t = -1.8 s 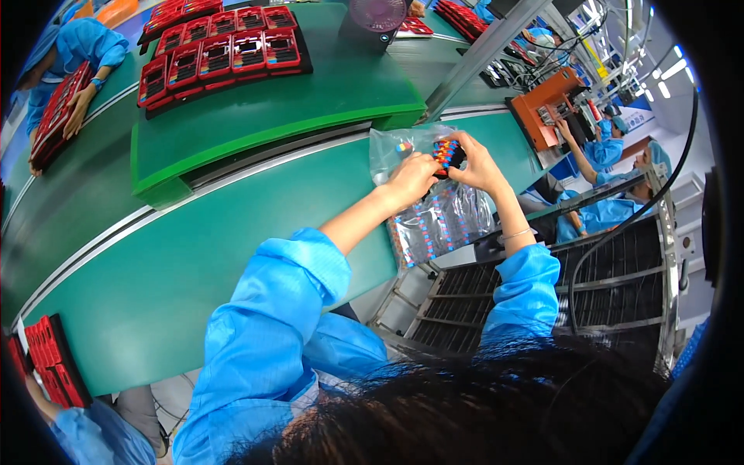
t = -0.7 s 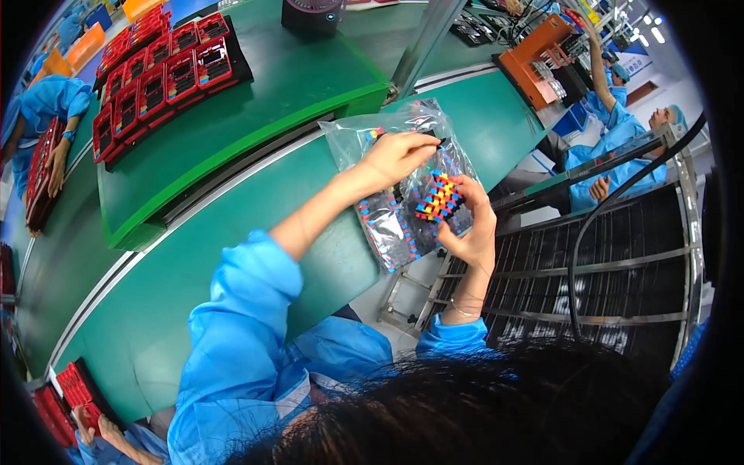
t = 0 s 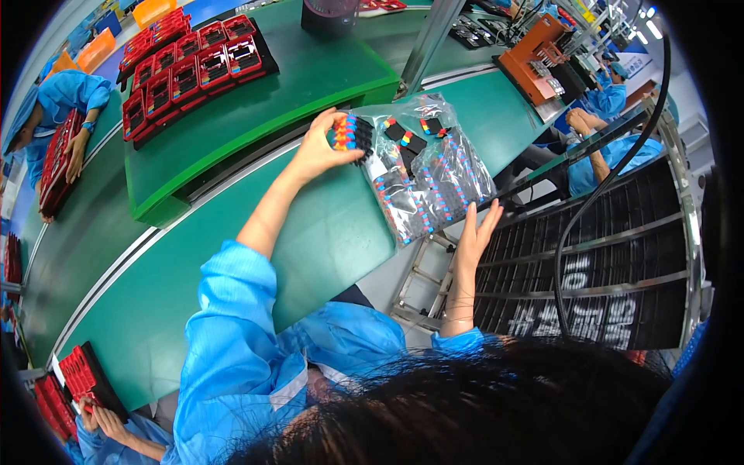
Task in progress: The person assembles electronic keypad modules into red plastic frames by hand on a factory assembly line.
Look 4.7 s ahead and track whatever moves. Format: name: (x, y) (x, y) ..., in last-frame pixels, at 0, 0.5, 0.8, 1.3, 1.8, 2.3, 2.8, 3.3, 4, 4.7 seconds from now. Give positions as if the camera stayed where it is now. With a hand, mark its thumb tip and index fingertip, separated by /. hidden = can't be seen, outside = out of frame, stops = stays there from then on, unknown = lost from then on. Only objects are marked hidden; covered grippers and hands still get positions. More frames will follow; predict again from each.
clear plastic bag of keypads: (425, 172) (425, 167) (429, 178) (396, 175) (387, 165) (390, 171) (393, 158) (393, 165) stops
stack of black keypads: (351, 136) (366, 167) (367, 212) (390, 246) (389, 207) (367, 226) (350, 225) (253, 254) (248, 247) (227, 230)
left hand: (362, 159)/(349, 122) (371, 184)/(368, 150) (369, 242)/(375, 199) (389, 272)/(394, 225) (388, 234)/(390, 189) (369, 253)/(372, 207) (355, 248)/(349, 202) (270, 272)/(241, 225) (273, 267)/(213, 217) (239, 236)/(226, 210)
right hand: (472, 207)/(496, 201) (468, 178)/(485, 168) (470, 167)/(476, 148) (414, 133)/(401, 110) (427, 140)/(428, 131) (459, 154)/(463, 158) (460, 156)/(465, 150) (263, 281)/(254, 224) (258, 278)/(235, 216) (228, 226)/(223, 213)

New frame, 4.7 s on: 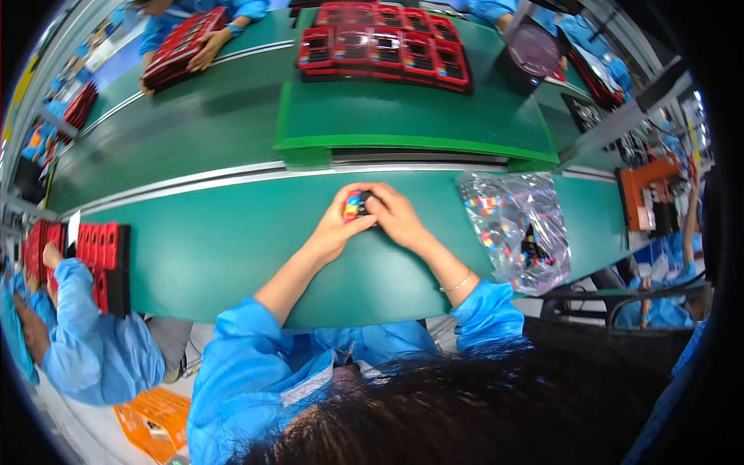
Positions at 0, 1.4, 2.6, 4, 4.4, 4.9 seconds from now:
stack of black keypads: (359, 206) (356, 219) (361, 224) (203, 331) (286, 296) (349, 280)
black tray of red frames: (102, 265) (102, 265) (102, 265) (192, 251) (311, 256) (355, 245)
left hand: (372, 219)/(366, 186) (353, 224)/(353, 201) (358, 230)/(355, 194) (189, 347)/(188, 308) (277, 304)/(277, 270) (324, 264)/(348, 258)
right hand: (364, 203)/(360, 188) (358, 224)/(354, 199) (363, 227)/(355, 203) (242, 232)/(247, 244) (406, 229)/(406, 239) (366, 309)/(353, 295)

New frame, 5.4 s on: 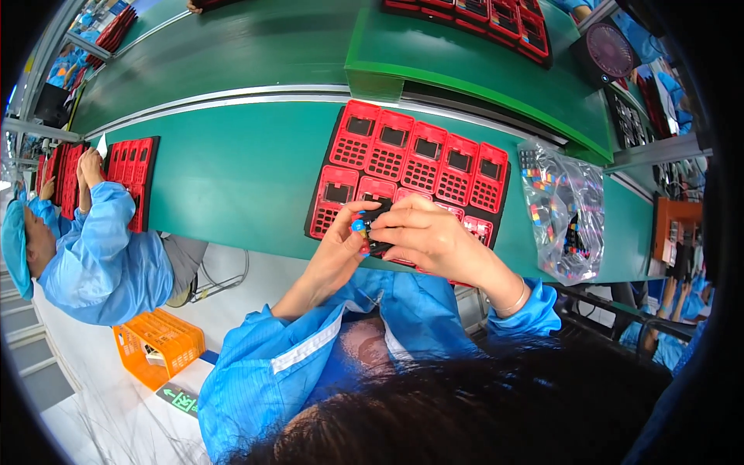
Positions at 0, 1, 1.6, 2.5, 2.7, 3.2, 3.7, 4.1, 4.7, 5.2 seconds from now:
stack of black keypads: (372, 226) (367, 237) (367, 237) (369, 235) (356, 237) (356, 234) (370, 244) (371, 244) (376, 244) (376, 237)
black keypad with colored keys: hidden hidden hidden hidden hidden (368, 223) (388, 165) stops
left hand: (361, 233)/(373, 204) (369, 253)/(363, 214) (369, 254)/(364, 217) (344, 222)/(365, 210) (345, 229)/(358, 210) (340, 231)/(344, 210) (354, 238)/(357, 218) (357, 239)/(360, 219) (362, 239)/(366, 218) (363, 228)/(365, 209)
right hand: (389, 261)/(376, 238) (354, 146)/(358, 137) (363, 168)/(353, 152) (359, 192)/(348, 173) (368, 259)/(353, 237) (375, 224)/(370, 217) (387, 156)/(387, 149) (392, 162)/(388, 145) (401, 171)/(393, 161) (384, 235)/(376, 211)

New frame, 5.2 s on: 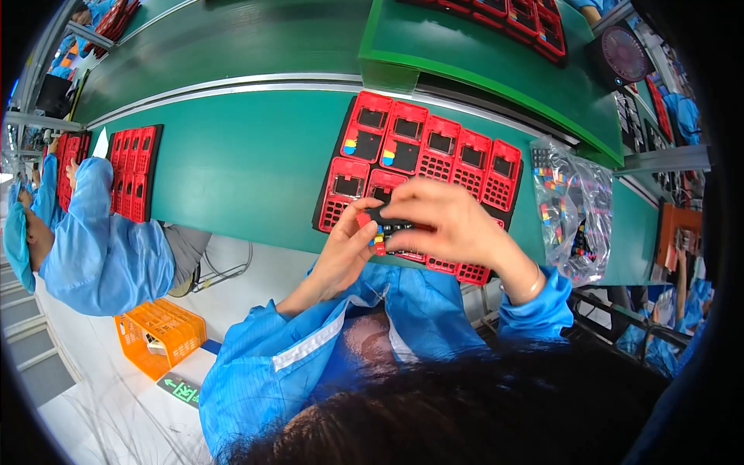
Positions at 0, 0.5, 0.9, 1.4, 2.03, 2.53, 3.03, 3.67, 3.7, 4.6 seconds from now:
stack of black keypads: (386, 231) (390, 230) (390, 231) (388, 231) (391, 232) (397, 228) (404, 221) (404, 233) stops
black keypad with colored keys: hidden (452, 169) (434, 172) stops
black keypad with colored keys: hidden hidden hidden hidden hidden hidden (402, 239) (466, 191) (467, 189) (461, 184)
left hand: (373, 222)/(376, 202) (380, 230)/(383, 212) (381, 233)/(384, 215) (378, 233)/(382, 215) (381, 234)/(384, 216) (373, 215)/(390, 208) (380, 222)/(395, 209) (389, 228)/(395, 213) stops
right hand: (395, 230)/(388, 205) (457, 180)/(454, 165) (444, 195)/(439, 172) (442, 193)/(438, 170) (442, 180)/(439, 168) (429, 177)/(427, 159) (414, 258)/(411, 247) (477, 186)/(481, 180) (476, 185)/(480, 178) (472, 196)/(470, 187)

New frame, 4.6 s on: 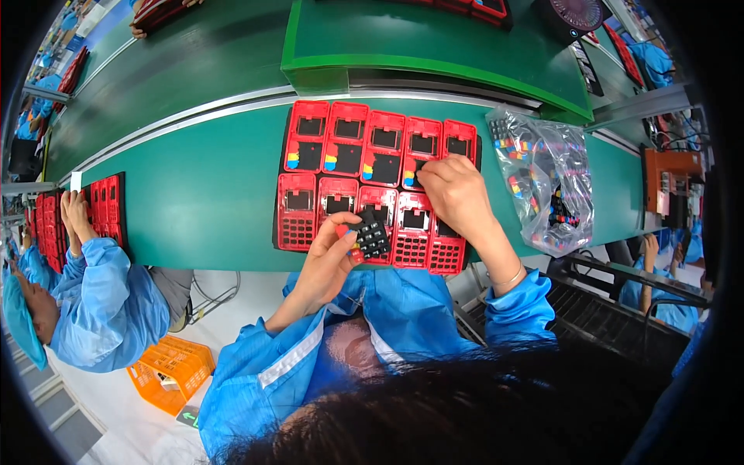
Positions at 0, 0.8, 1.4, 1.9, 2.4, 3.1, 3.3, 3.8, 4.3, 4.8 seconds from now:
stack of black keypads: (367, 236) (376, 217) (378, 226) (378, 226) (377, 227) (382, 226) (382, 230) (391, 245) stops
left hand: (352, 235)/(355, 219) (359, 219)/(369, 205) (361, 227)/(370, 214) (361, 227)/(370, 214) (364, 228)/(372, 216) (365, 227)/(376, 214) (370, 229)/(381, 208) (363, 234)/(391, 222) (377, 242)/(399, 235) (385, 252)/(394, 240)
right hand: (430, 184)/(426, 176) (398, 244)/(388, 224) (465, 190)/(461, 177) (458, 190)/(457, 177) (454, 176)/(455, 167) (462, 179)/(460, 166) (434, 211)/(435, 191) (398, 253)/(404, 232) (409, 261)/(410, 248) (408, 289)/(403, 280)

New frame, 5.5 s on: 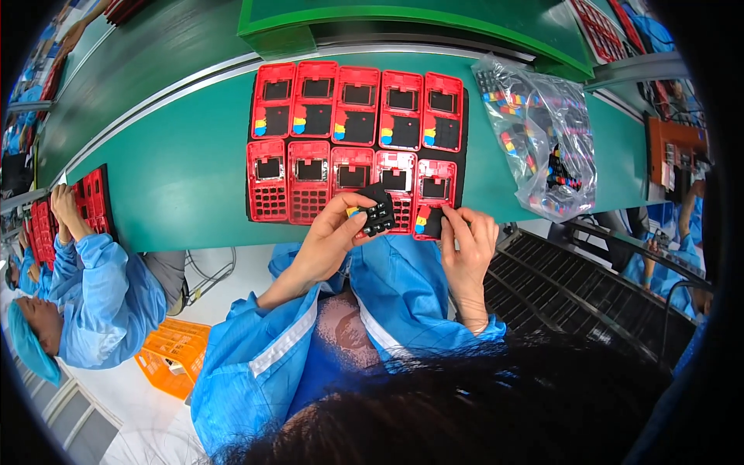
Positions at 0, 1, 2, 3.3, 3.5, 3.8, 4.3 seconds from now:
stack of black keypads: (372, 210) (374, 212) (366, 202) (356, 200) (356, 195) (350, 211) (307, 207)
black keypad with colored keys: hidden hidden (379, 242) (384, 223) (383, 221) hidden hidden
left hand: (361, 217)/(370, 202) (363, 218)/(372, 204) (350, 211)/(365, 196) (342, 208)/(354, 192) (335, 198)/(344, 166) (329, 202)/(354, 182) (297, 208)/(301, 188)
right hand: (449, 223)/(448, 208) (440, 234)/(438, 221) (396, 245)/(390, 230) (391, 232)/(391, 217) (394, 224)/(391, 207) (369, 225)/(360, 199) (357, 220)/(355, 201)

